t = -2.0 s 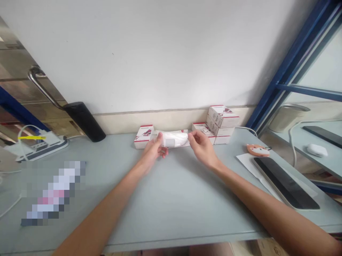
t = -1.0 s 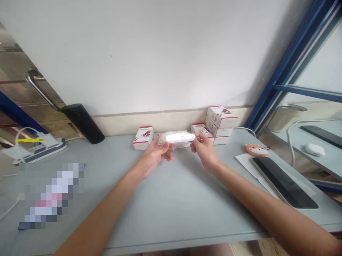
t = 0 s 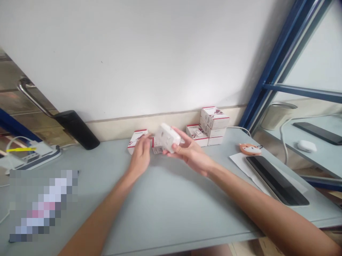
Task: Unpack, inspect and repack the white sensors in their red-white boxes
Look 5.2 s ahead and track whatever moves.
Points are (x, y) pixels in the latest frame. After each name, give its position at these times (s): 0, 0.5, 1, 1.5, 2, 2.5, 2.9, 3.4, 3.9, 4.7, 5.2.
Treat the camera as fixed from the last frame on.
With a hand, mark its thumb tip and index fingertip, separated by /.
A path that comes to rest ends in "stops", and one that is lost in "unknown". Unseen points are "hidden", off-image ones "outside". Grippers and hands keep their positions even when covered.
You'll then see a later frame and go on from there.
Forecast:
white sensor in clear plastic bag: (168, 137) (181, 130) (181, 133) (177, 133) (170, 131) (169, 129) (167, 134) (166, 144) hidden hidden hidden
red-white sensor box: (158, 147) (166, 149) (164, 151) (164, 152) (161, 150) (162, 151) (163, 155) (163, 156) (167, 160) (167, 158) (168, 162)
left hand: (150, 140)/(155, 136) (167, 158)/(164, 147) (170, 158)/(166, 139) (171, 157)/(165, 140) (169, 155)/(159, 138) (172, 157)/(156, 140) (173, 158)/(155, 144) (173, 157)/(159, 141) (177, 158)/(161, 145) (167, 152)/(163, 143) (168, 153)/(167, 146)
right hand: (172, 146)/(171, 127) (178, 143)/(180, 125) (177, 144)/(181, 129) (175, 147)/(178, 133) (179, 143)/(170, 130) (177, 142)/(180, 123) (175, 146)/(176, 121) (171, 148)/(172, 136) (173, 145)/(176, 131) (174, 145)/(174, 145) (194, 137)/(194, 133)

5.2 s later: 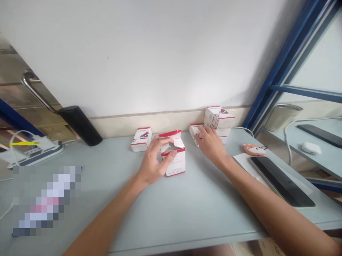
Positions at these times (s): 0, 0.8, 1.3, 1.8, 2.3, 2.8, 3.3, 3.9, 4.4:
small white mounting bracket: hidden (168, 147) (171, 145) (177, 148) (177, 147) (177, 145) (178, 147) (172, 143) (174, 145)
left hand: (174, 151)/(174, 143) (179, 157)/(165, 148) (177, 156)/(173, 140) (176, 153)/(176, 150) (174, 152)/(175, 149) (174, 152)/(179, 151) (173, 153)/(179, 150) (167, 150)/(169, 145) (166, 150)/(171, 147)
right hand: (199, 136)/(198, 132) (178, 151)/(172, 152) (178, 148)/(176, 149) (181, 142)/(182, 144) (176, 147)/(184, 144) (183, 143)/(180, 136) (182, 147)/(185, 151) (183, 142)/(181, 146) (181, 144)/(180, 146)

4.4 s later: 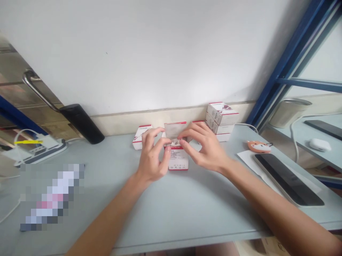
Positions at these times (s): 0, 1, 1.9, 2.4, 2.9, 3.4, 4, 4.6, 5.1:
red-white sensor box: (178, 156) (177, 155) (177, 154) (177, 154) (160, 135) (158, 136) (164, 141) (166, 151) (165, 153)
left hand: (167, 148)/(172, 144) (171, 147)/(173, 138) (172, 147)/(178, 144) (170, 145)/(172, 139) (159, 140)/(159, 138) (149, 146)/(160, 138) (151, 151)/(160, 151) (144, 141)/(143, 132) (144, 141)/(143, 134)
right hand: (182, 141)/(181, 143) (182, 139)/(179, 133) (179, 141)/(179, 135) (179, 144)/(177, 144) (178, 151)/(178, 126) (181, 151)/(174, 138) (182, 148)/(175, 141) (178, 157)/(168, 152) (174, 159)/(168, 152)

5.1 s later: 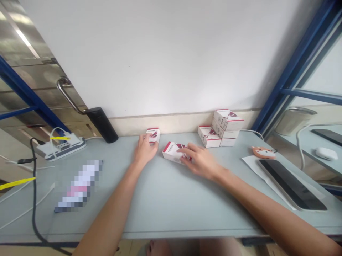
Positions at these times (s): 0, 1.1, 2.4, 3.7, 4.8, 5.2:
red-white sensor box: (176, 153) (161, 138) (164, 137) stops
red-white sensor box: (209, 136) (209, 136) (208, 134) (192, 150) (183, 146) (182, 147)
left hand: (155, 142)/(154, 136) (152, 148)/(148, 134) (155, 146)/(159, 139) (188, 158)/(190, 141) (185, 151)/(189, 147) (185, 153)/(186, 150)
right hand: (183, 159)/(178, 153) (160, 145)/(159, 139) (206, 142)/(203, 133) (202, 137)/(195, 141) (192, 153)/(185, 146) (197, 145)/(192, 142)

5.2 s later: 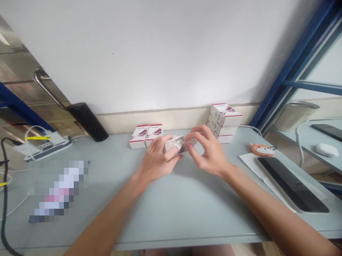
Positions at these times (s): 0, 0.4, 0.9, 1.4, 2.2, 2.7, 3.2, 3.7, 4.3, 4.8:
red-white sensor box: (173, 147) (175, 147) (178, 146) (178, 146) (188, 146) (178, 150) (173, 163) (174, 166) stops
white sensor with telescopic antenna: hidden hidden hidden hidden hidden (195, 134) (203, 125) (184, 132) (173, 136) (162, 133)
clear plastic bag: hidden hidden hidden hidden hidden (200, 130) (204, 125) (187, 131) (179, 135) (195, 122)
left hand: (178, 152)/(177, 150) (179, 154)/(177, 154) (178, 153)/(179, 155) (177, 154)/(180, 152) (182, 155)/(190, 147) (177, 152)/(180, 133) (175, 155)/(178, 138) (173, 139)/(168, 132) (165, 133)/(174, 131) (153, 130)/(159, 128)
right hand: (189, 145)/(185, 141) (183, 148)/(182, 143) (185, 144)/(182, 145) (185, 146)/(182, 150) (196, 140)/(192, 143) (210, 123)/(208, 127) (219, 119)/(220, 127) (203, 126)/(204, 130) (189, 138)/(187, 135) (209, 122)/(216, 119)

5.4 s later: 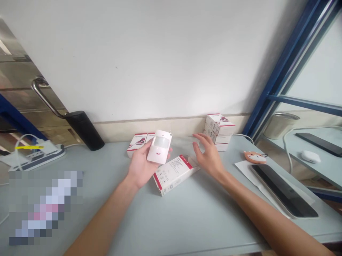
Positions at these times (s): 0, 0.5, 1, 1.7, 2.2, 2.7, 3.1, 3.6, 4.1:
white sensor with telescopic antenna: (160, 146) (175, 158) (176, 160) (179, 168) (180, 167) (177, 164) (154, 143) (156, 148) (157, 152)
clear plastic bag: (186, 142) (186, 142) (186, 142) (186, 142) (186, 142) (186, 142) (186, 142) (183, 140) (179, 143)
left hand: (156, 140)/(161, 138) (171, 150)/(180, 141) (171, 151)/(186, 156) (172, 160)/(187, 155) (174, 160)/(190, 157) (169, 156)/(185, 150) (150, 141)/(157, 135) (153, 144)/(158, 141) (154, 146)/(160, 143)
right hand: (194, 143)/(192, 136) (191, 141)/(180, 147) (208, 129)/(206, 142) (256, 119)/(250, 123) (247, 116)/(243, 121) (199, 142)/(199, 152) (193, 145)/(192, 138) (194, 142)/(194, 137) (192, 139)/(192, 132)

